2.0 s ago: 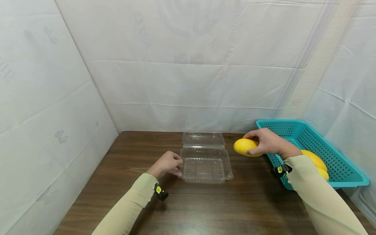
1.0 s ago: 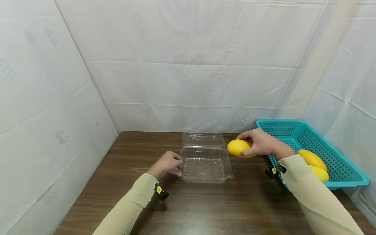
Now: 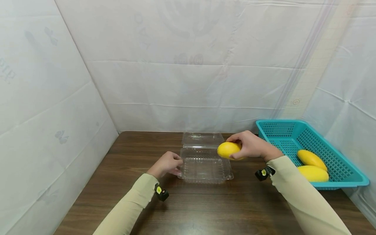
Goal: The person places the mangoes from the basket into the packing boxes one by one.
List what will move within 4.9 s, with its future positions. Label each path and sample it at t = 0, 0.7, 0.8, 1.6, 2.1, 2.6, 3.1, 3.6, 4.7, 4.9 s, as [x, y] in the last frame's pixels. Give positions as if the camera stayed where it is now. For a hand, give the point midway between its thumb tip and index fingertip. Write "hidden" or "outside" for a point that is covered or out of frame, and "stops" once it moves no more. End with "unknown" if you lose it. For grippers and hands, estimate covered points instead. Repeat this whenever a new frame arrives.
small yellow mango: [230, 151] [220, 154] [218, 155] [210, 160] [206, 163] [204, 166] [200, 168] [198, 172] stops
right hand: [223, 151] [212, 155] [211, 156] [202, 161] [198, 164] [196, 167] [192, 169] [188, 173] stops

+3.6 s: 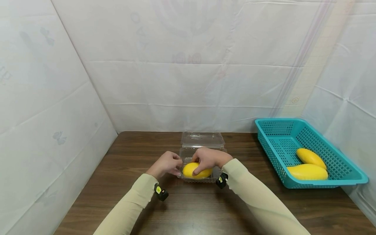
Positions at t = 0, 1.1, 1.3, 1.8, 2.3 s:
right hand: [188, 173] [186, 173] [186, 172] [186, 170] [191, 162]

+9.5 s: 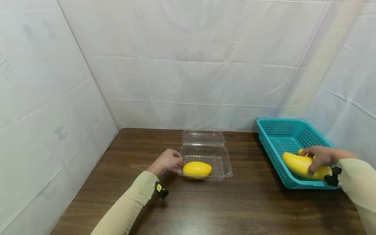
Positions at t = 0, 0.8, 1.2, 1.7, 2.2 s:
large curved yellow mango: [305, 166] [306, 159] [305, 157] [302, 155] hidden
right hand: [302, 165] [301, 159] [299, 157] [297, 155] unknown

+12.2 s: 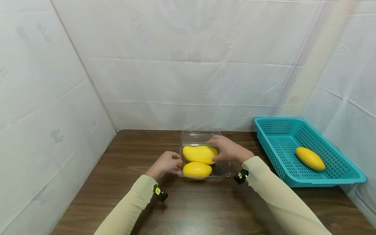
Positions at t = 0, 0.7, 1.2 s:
right hand: [204, 152] [222, 145] [238, 141]

